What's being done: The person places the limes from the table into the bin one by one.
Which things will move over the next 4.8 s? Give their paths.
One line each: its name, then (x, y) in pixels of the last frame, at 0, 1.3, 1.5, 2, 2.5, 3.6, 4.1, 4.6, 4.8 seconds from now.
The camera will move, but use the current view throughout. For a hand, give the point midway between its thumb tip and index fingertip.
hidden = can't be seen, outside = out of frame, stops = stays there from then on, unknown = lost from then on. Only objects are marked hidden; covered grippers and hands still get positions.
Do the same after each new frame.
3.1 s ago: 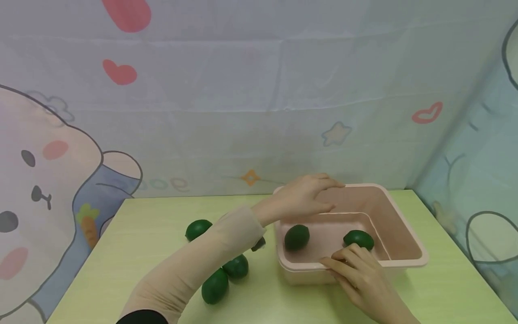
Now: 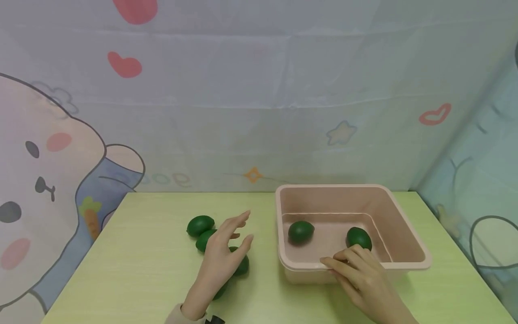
green lime: (220, 290) (220, 290) (220, 290) (215, 277) (215, 278) (215, 279) (213, 277) (213, 273) (213, 272)
left hand: (251, 221) (217, 247) (216, 250) (219, 257) (221, 263) (218, 265) (218, 264) (218, 259) (219, 258)

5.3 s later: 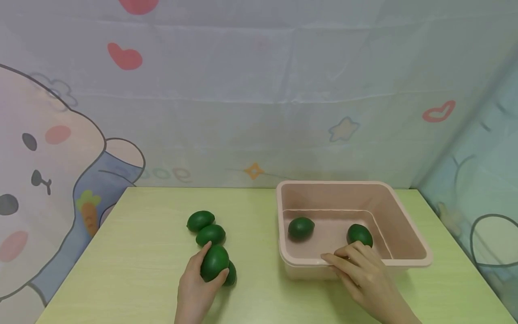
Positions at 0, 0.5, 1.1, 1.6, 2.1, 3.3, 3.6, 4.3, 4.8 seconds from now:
green lime: (215, 263) (220, 257) (232, 239) (245, 226) (256, 216) (277, 198) (285, 194) (301, 191) (313, 189)
left hand: (220, 249) (224, 243) (237, 228) (251, 217) (260, 208) (281, 191) (288, 188) (304, 186) (314, 185)

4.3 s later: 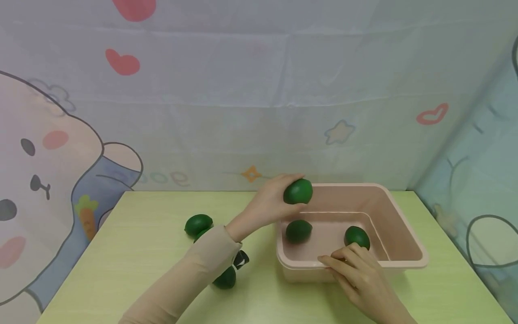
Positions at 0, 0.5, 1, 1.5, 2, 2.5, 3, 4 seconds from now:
green lime: (298, 193) (309, 191) (319, 191) (327, 193) (333, 197) (340, 203) (341, 205) (332, 231)
left hand: (301, 188) (311, 187) (320, 188) (325, 191) (330, 196) (333, 204) (337, 203) (340, 197)

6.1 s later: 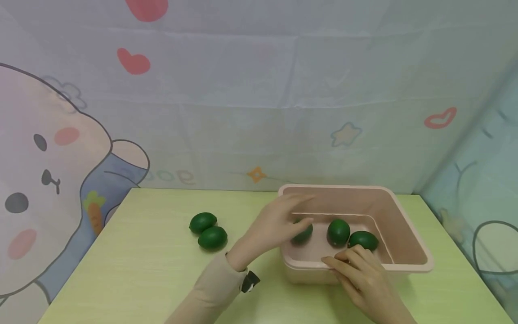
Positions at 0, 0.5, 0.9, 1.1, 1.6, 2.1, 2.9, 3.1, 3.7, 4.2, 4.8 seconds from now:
left hand: (310, 205) (295, 208) (286, 215) (275, 217) (254, 219) (239, 224) (225, 237) (223, 241) (227, 250) (229, 253) (228, 256)

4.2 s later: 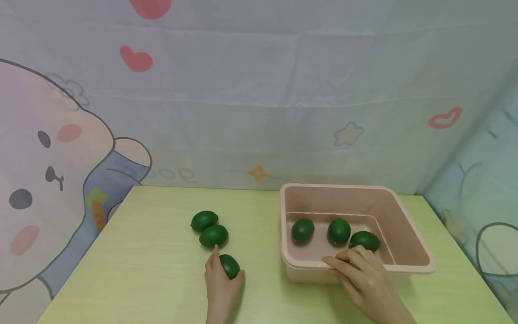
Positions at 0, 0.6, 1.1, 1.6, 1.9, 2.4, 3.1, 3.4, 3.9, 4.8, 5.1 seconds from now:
green lime: (228, 267) (227, 267) (227, 264) (229, 260) (232, 258) (235, 253) (244, 239) (247, 231) (253, 220) (274, 207) (277, 205)
left hand: (230, 252) (229, 255) (229, 253) (232, 248) (236, 246) (239, 242) (248, 228) (251, 220) (257, 210) (276, 199) (279, 198)

